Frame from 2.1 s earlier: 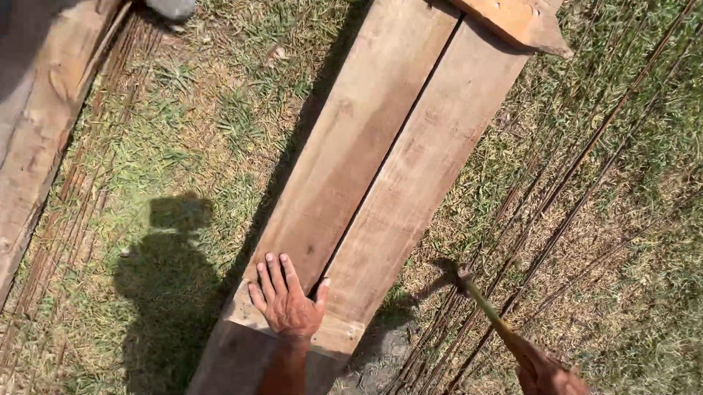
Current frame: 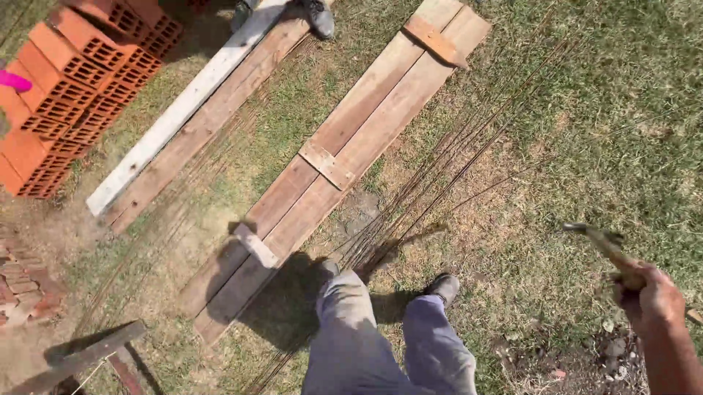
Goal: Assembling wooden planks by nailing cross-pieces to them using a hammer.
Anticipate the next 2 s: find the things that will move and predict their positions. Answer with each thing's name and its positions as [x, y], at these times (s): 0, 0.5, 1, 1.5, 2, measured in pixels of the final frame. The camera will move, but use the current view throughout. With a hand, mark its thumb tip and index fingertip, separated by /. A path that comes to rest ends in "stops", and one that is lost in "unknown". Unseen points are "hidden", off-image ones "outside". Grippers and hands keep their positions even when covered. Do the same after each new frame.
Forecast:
yellow-handled claw hammer: [610, 252] [561, 251] stops

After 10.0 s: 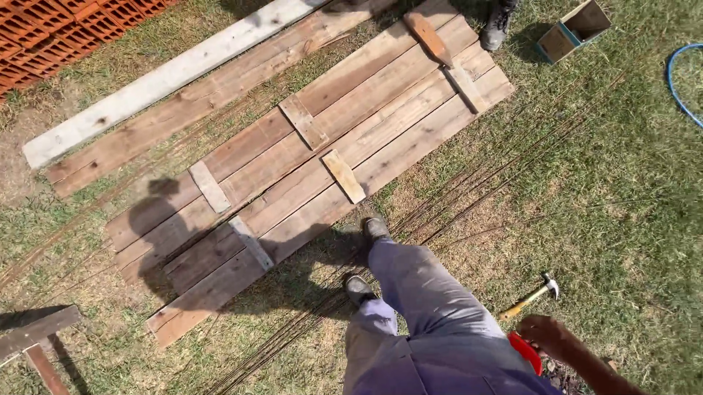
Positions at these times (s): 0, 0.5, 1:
right hand: [523, 335]/[516, 334] [558, 298]/[553, 302] [673, 207]/[667, 218]

